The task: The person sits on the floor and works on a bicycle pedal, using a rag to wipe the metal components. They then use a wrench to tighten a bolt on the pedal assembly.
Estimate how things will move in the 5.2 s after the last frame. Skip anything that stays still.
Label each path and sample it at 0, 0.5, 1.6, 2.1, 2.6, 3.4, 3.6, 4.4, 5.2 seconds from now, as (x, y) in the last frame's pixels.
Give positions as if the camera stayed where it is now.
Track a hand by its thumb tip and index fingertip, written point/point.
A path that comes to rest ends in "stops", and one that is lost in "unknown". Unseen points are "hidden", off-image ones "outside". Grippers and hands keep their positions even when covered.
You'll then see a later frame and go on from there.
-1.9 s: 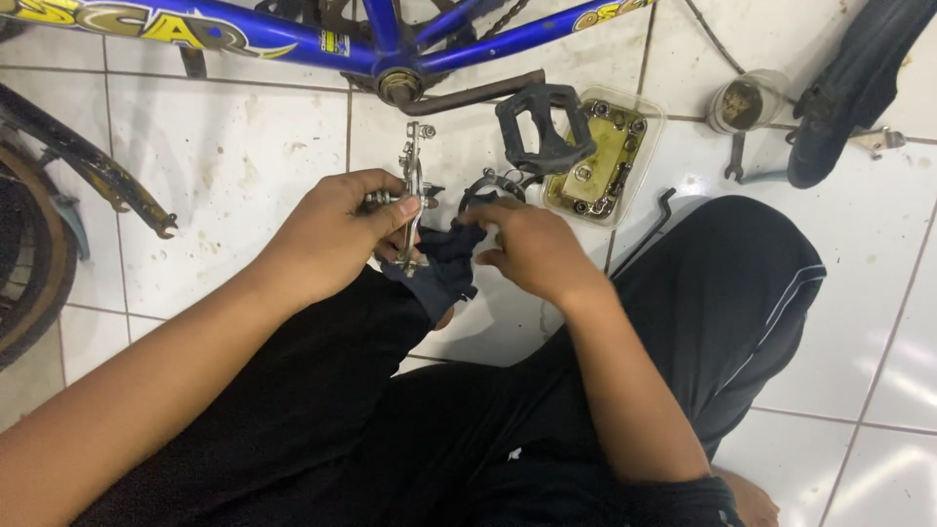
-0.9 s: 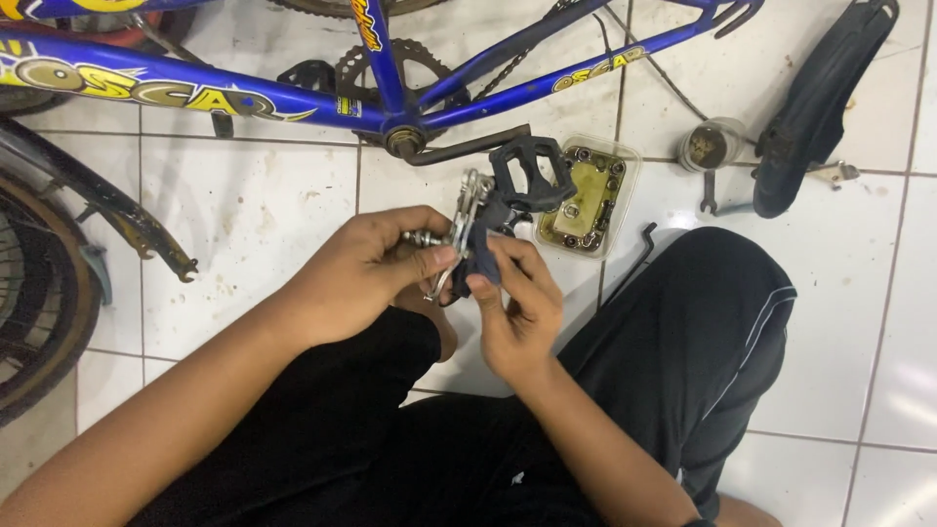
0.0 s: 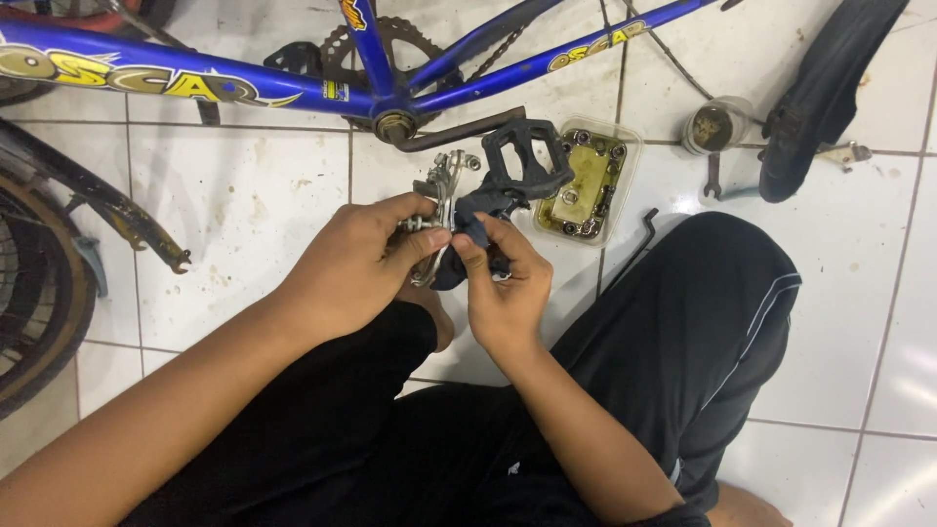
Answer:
silver brake caliper: (441, 220) (454, 242) (495, 245) (503, 244) (500, 249) (498, 263) (459, 259) (429, 263) (437, 272)
dark navy rag: (474, 237) (492, 263) (518, 268) (518, 268) (518, 268) (518, 268) (518, 268) (479, 247) (499, 279)
open-end wrench: (713, 174) (713, 174) (726, 168) (668, 195) (682, 186) stops
left hand: (440, 230)/(430, 216) (470, 241)/(466, 249) (493, 251)/(493, 275) (502, 251)/(502, 267) (500, 259)/(500, 260) (495, 277)/(499, 284) (453, 280)/(469, 289) (428, 277)/(435, 279) (438, 281)/(447, 297)
right hand: (464, 232)/(471, 219) (532, 299)/(526, 280) (670, 206)/(712, 177) (669, 233)/(664, 201) (667, 174)/(722, 167) (646, 153)/(720, 114) (645, 166)/(677, 142) (465, 292)/(445, 260) (509, 276)/(517, 240)

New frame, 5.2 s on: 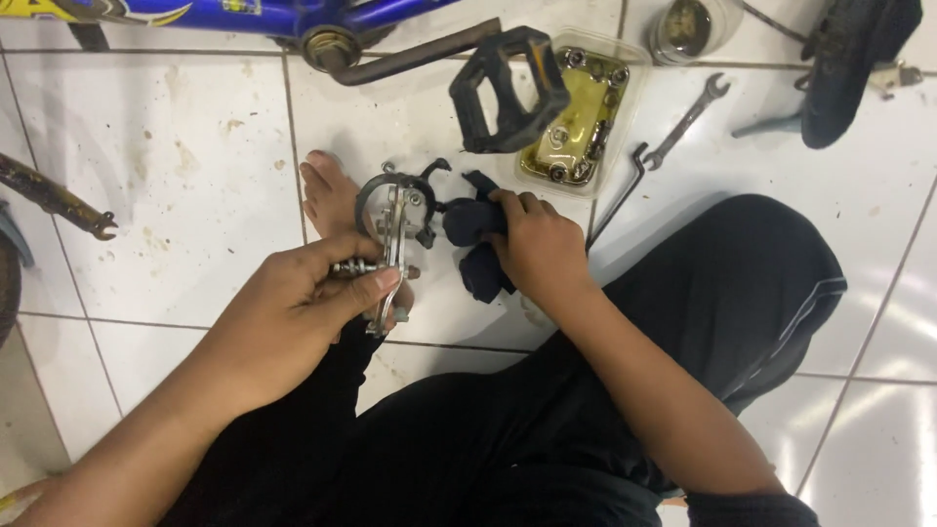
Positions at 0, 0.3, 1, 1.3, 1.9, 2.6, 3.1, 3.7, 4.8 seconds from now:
silver brake caliper: (392, 261) (418, 269) (462, 248) (468, 242) (501, 218) (455, 257) (469, 254) (466, 245) (474, 256)
open-end wrench: (687, 120) (687, 120) (657, 130) (636, 148) (605, 173) (494, 265) (489, 267) (487, 281) (498, 275)
left hand: (394, 274)/(408, 288) (417, 288)/(422, 295) (460, 262)/(462, 272) (471, 255)/(473, 267) (493, 243)/(494, 246) (441, 285)/(459, 285) (456, 279)/(468, 277) (469, 309)/(469, 268) (475, 309)/(479, 281)
right hand: (488, 236)/(498, 194) (595, 209)/(603, 166) (681, 153)/(669, 132) (663, 153)/(669, 128) (657, 184)/(619, 184) (513, 291)/(494, 290) (501, 291)/(482, 306) (501, 292)/(469, 312) (513, 289)/(506, 296)

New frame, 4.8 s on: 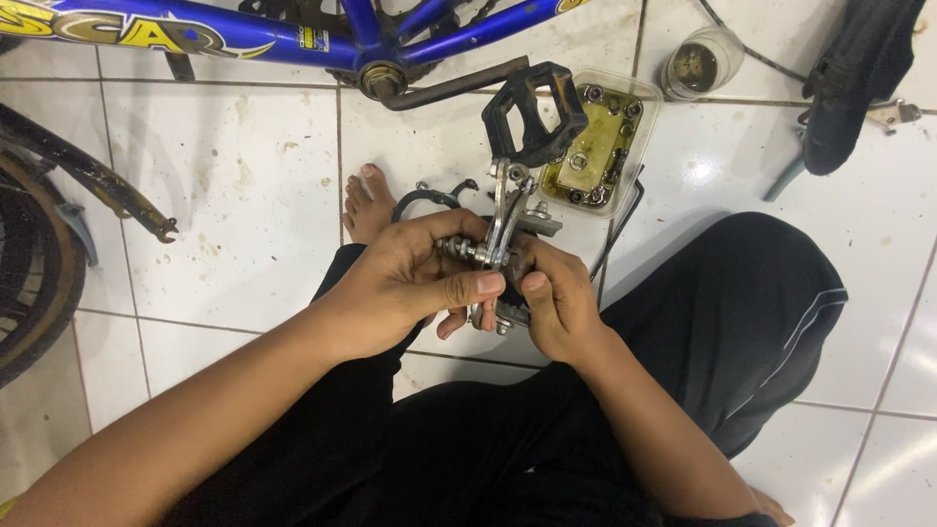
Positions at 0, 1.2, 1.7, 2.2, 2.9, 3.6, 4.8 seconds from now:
silver brake caliper: (499, 243) (501, 234) (502, 235) (500, 227) (489, 210) (479, 204) (471, 200)
open-end wrench: (518, 274) (518, 274) (520, 272) (520, 263) (513, 259) (501, 268) (499, 271)
left hand: (498, 286)/(502, 267) (501, 283)/(499, 256) (502, 289)/(503, 239) (502, 284)/(496, 231) (496, 268)/(483, 216) (496, 260)/(483, 217) (491, 255)/(482, 210)
right hand: (532, 278)/(525, 292) (532, 284)/(506, 282) (536, 286)/(525, 265) (536, 276)/(518, 286) (509, 272)/(503, 227) (470, 275)/(515, 206) (477, 277)/(506, 219)

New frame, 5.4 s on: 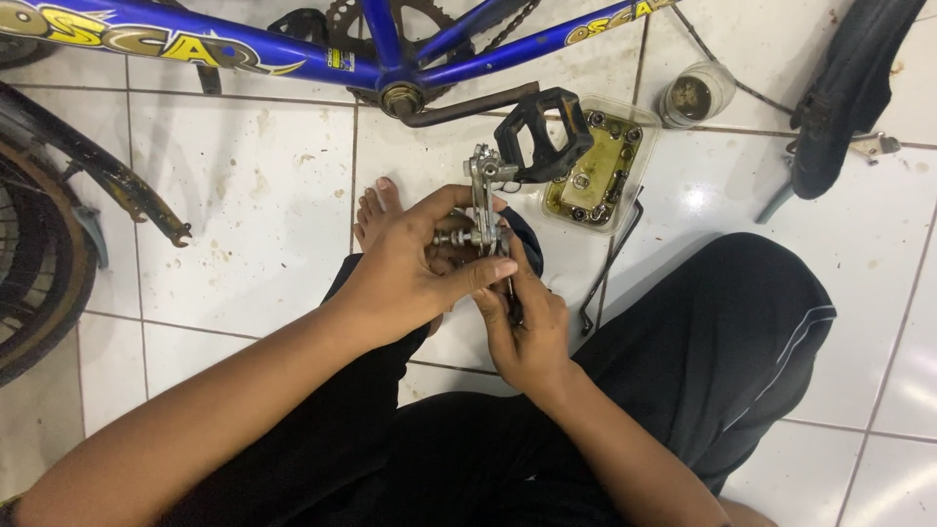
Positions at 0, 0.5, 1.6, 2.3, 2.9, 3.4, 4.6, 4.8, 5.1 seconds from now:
silver brake caliper: (483, 217) (475, 222) (461, 214) (467, 205) (451, 209) (449, 206) (475, 243) stops
open-end wrench: (508, 284) (506, 284) (501, 271) (506, 272) (492, 267) (488, 259) (549, 266) (532, 271) (524, 271)
left hand: (508, 270)/(502, 208) (506, 276)/(502, 224) (497, 257)/(481, 216) (500, 269)/(473, 219) (495, 267)/(469, 216) (496, 266)/(469, 209) (489, 247)/(502, 251) (481, 245)/(498, 255) (475, 236)/(494, 256)
right hand: (483, 293)/(515, 236) (477, 297)/(501, 234) (479, 277)/(497, 216) (488, 278)/(506, 226) (474, 283)/(488, 229) (473, 278)/(484, 224) (513, 266)/(529, 242) (493, 263)/(500, 246) (493, 261)/(494, 249)

